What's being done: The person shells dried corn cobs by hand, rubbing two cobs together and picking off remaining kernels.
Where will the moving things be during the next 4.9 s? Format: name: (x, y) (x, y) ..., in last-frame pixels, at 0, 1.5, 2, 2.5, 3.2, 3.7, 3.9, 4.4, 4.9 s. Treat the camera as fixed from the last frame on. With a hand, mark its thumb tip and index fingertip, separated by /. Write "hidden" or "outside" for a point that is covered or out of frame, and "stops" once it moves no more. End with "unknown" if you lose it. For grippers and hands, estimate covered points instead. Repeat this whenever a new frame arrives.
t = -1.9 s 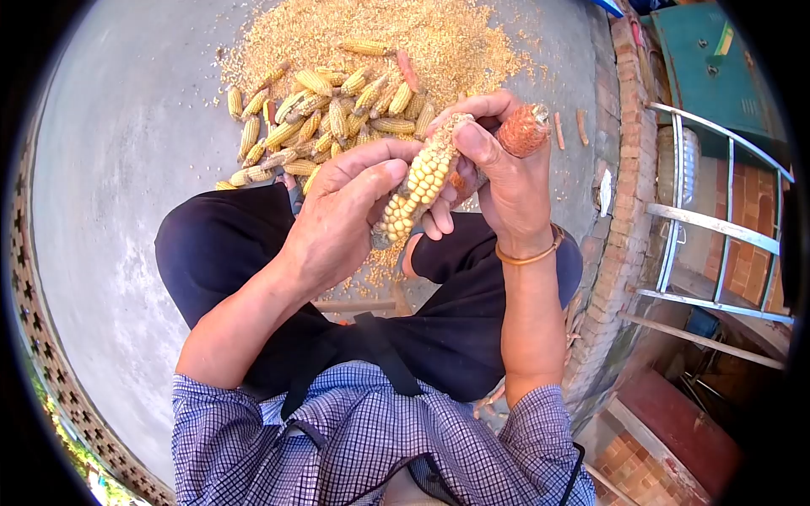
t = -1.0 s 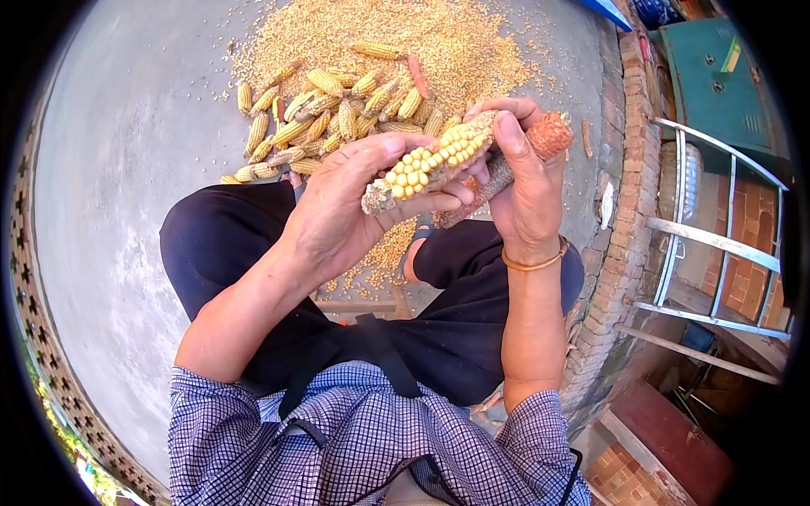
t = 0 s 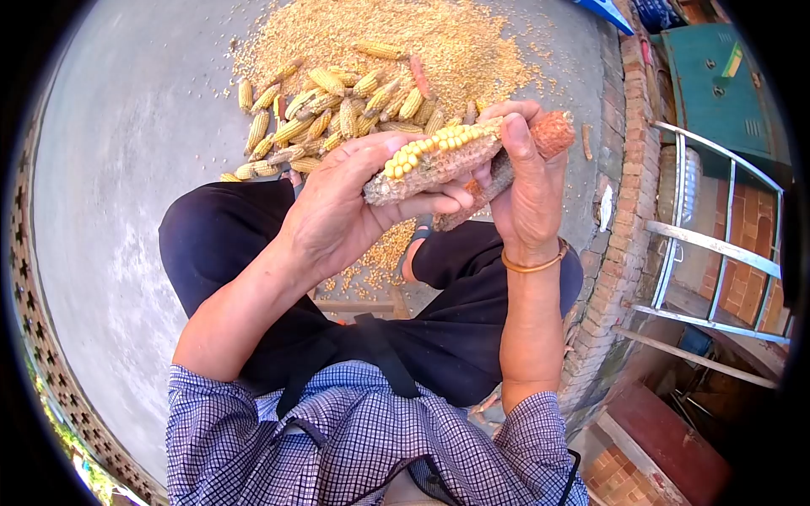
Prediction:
partly shelled corn cob: (434, 162) (436, 151) (479, 110) (463, 118) (435, 145) (426, 113) (430, 129) (430, 123) (427, 140)
bare reddish corn cob: (505, 168) (520, 167) (532, 171) (520, 180) (502, 165) (459, 170) (455, 165) (460, 158) (462, 152)
left hand: (383, 132)/(434, 142) (388, 126)/(434, 131) (297, 89)/(319, 74) (619, 450)/(660, 425) (402, 118)/(440, 147) (425, 132)/(413, 126) (438, 148)/(429, 135) (422, 107)/(440, 116) (434, 137)/(435, 143)
right hand: (513, 119)/(496, 115) (512, 128)/(506, 109) (536, 108)/(530, 103) (530, 114)/(522, 107) (496, 108)/(489, 94) (452, 107)/(461, 79) (438, 101)/(468, 83) (471, 86)/(449, 82) (438, 98)/(468, 83)

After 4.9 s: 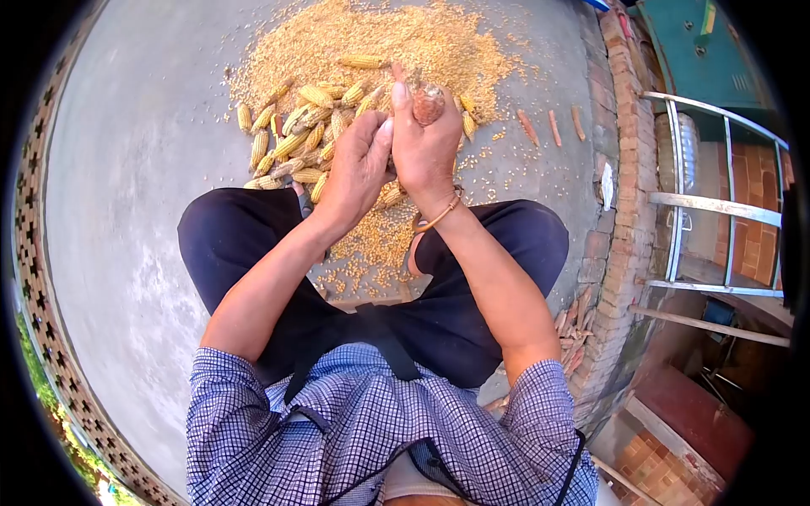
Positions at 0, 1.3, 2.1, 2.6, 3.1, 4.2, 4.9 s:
partly shelled corn cob: (390, 126) (395, 137) (399, 116) (386, 133) (383, 142) (382, 121) (377, 140)
bare reddish corn cob: (423, 133) (428, 125) (447, 105) (441, 125) (437, 130) (432, 146) (437, 140)
left hand: (393, 122)/(398, 129) (405, 152)/(389, 145) (388, 120)/(424, 135) (370, 110)/(405, 126) (371, 112)/(402, 120) (382, 131)/(383, 124) (358, 116)/(392, 132)
right hand: (391, 89)/(420, 73) (402, 84)/(421, 70) (429, 61)/(395, 82) (406, 97)/(403, 94) (397, 108)/(403, 100) (402, 134)/(387, 100) (405, 113)/(392, 98)

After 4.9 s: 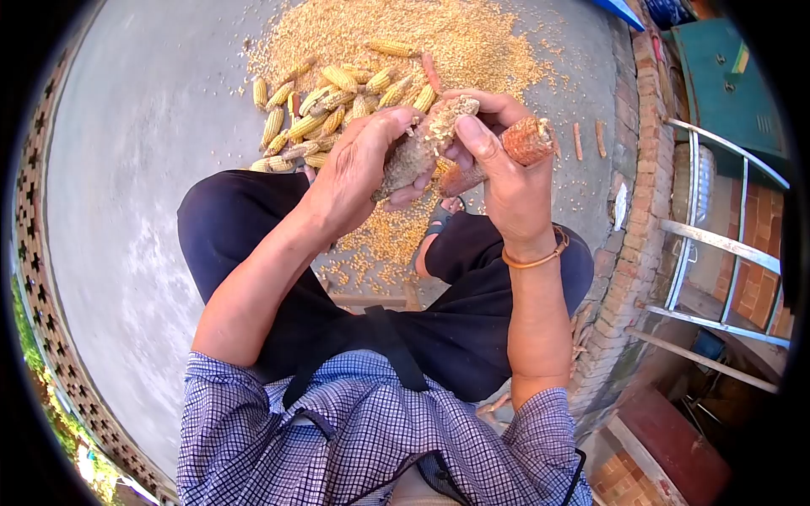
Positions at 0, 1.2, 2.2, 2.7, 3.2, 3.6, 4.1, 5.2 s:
partly shelled corn cob: (424, 145) (456, 119) (434, 132) (432, 124) (616, 154) hidden hidden hidden
bare reddish corn cob: (494, 158) (517, 147) (510, 158) (517, 155) (655, 186) hidden hidden hidden
left hand: (406, 115)/(438, 138) (393, 119)/(438, 114) (408, 132)/(422, 120) (416, 134)/(422, 110) (365, 91)/(362, 63) (363, 88)/(366, 64) (369, 84)/(367, 63) (407, 112)/(399, 98)
right hand: (462, 121)/(448, 100) (507, 102)/(491, 74) (447, 149)/(444, 105) (462, 135)/(463, 100) (641, 156)/(643, 156) (564, 390)/(571, 396) (539, 257)/(536, 258) (491, 155)/(497, 151)

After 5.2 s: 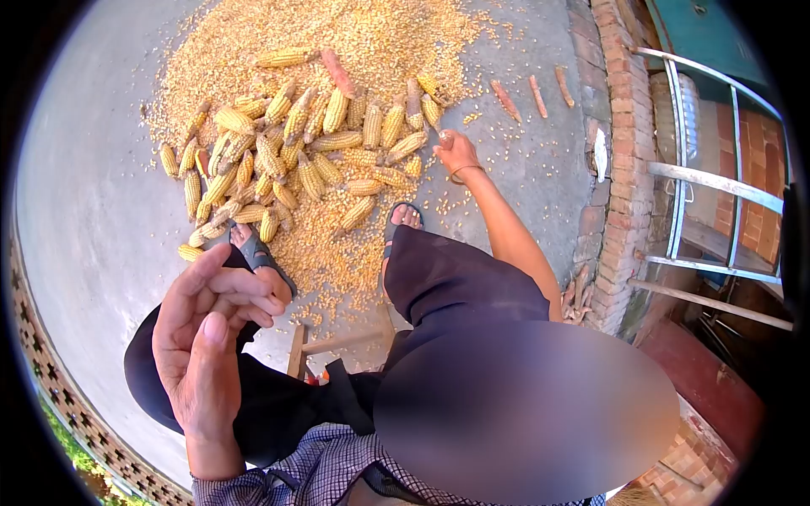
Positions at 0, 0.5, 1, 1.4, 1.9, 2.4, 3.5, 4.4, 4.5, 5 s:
bare reddish corn cob: hidden hidden (468, 133) (332, 380) (308, 309) (350, 290) (290, 372) (339, 315) (343, 302) (370, 311)
short yellow corn ear: (432, 111) (430, 108) (421, 108) (142, 330) (131, 421) (153, 392) (224, 349) (282, 322) (285, 316) (303, 327)
left hand: (212, 316)/(220, 241) (227, 289)/(244, 228) (223, 285)/(241, 229) (112, 349)/(134, 230) (89, 444)/(78, 329) (107, 451)/(115, 262) (282, 343)/(211, 279) (307, 337)/(261, 257) (314, 331)/(264, 251) (317, 357)/(339, 292)
right hand: (433, 149)/(440, 141) (422, 140)/(428, 132) (438, 137)/(437, 131) (253, 362)/(239, 348) (197, 262)/(214, 189) (257, 210)/(264, 169) (200, 332)/(196, 284) (247, 223)/(254, 249) (261, 209)/(261, 232) (282, 204)/(275, 200)

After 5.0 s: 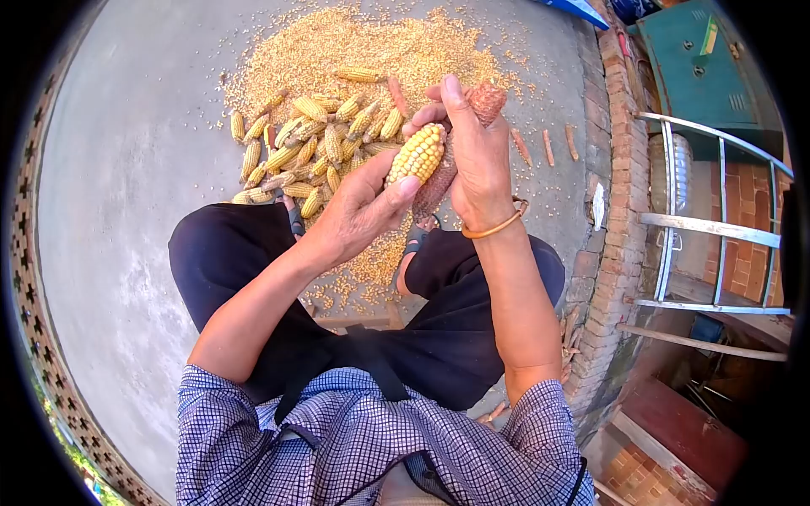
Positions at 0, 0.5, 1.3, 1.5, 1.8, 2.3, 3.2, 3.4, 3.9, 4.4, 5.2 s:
bare reddish corn cob: (456, 149) (440, 150) (452, 155) (451, 152) (468, 146) (446, 150) (445, 156) (450, 155) (435, 155) (452, 144) (439, 152)
short yellow corn ear: (415, 158) (399, 158) (405, 146) (407, 157) (425, 159) (406, 155) (408, 152) (412, 160) (400, 149) (413, 155) (399, 162)
left hand: (417, 176)/(425, 167) (414, 165)/(420, 162) (390, 138)/(408, 161) (418, 166)/(415, 156) (414, 159)/(433, 172) (417, 170)/(407, 131) (411, 171)/(400, 142) (412, 180)/(401, 147) (407, 169)/(387, 155) (421, 164)/(427, 173) (391, 145)/(410, 166)
right hand: (451, 82)/(429, 94) (410, 102)/(411, 114) (432, 94)/(413, 100) (422, 101)/(418, 114) (450, 88)/(441, 95) (413, 103)/(414, 111) (426, 97)/(413, 119) (436, 97)/(419, 131) (425, 91)/(409, 109) (437, 85)/(423, 107) (397, 102)/(399, 115)

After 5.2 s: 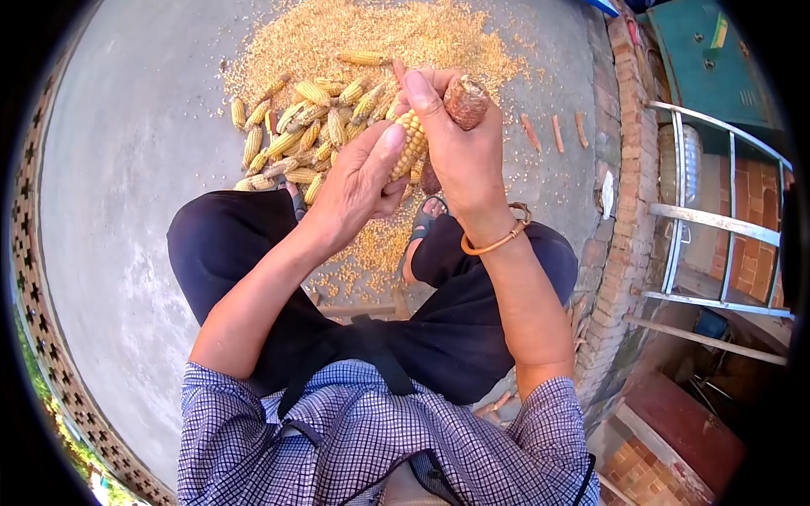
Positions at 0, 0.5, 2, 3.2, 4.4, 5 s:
bare reddish corn cob: (449, 133) (448, 135) (427, 133) (432, 140) (451, 137) (445, 141)
short yellow corn ear: (405, 144) (409, 136) (396, 149) (389, 139) (409, 148) (388, 125)
left hand: (396, 126)/(417, 149) (396, 129)/(408, 120) (387, 115)/(412, 129) (371, 108)/(406, 143) (397, 124)/(429, 124) (362, 102)/(399, 138)
right hand: (403, 79)/(405, 93) (425, 73)/(410, 86) (379, 93)/(396, 87) (387, 97)/(393, 76) (424, 83)/(420, 93) (427, 77)/(404, 78)

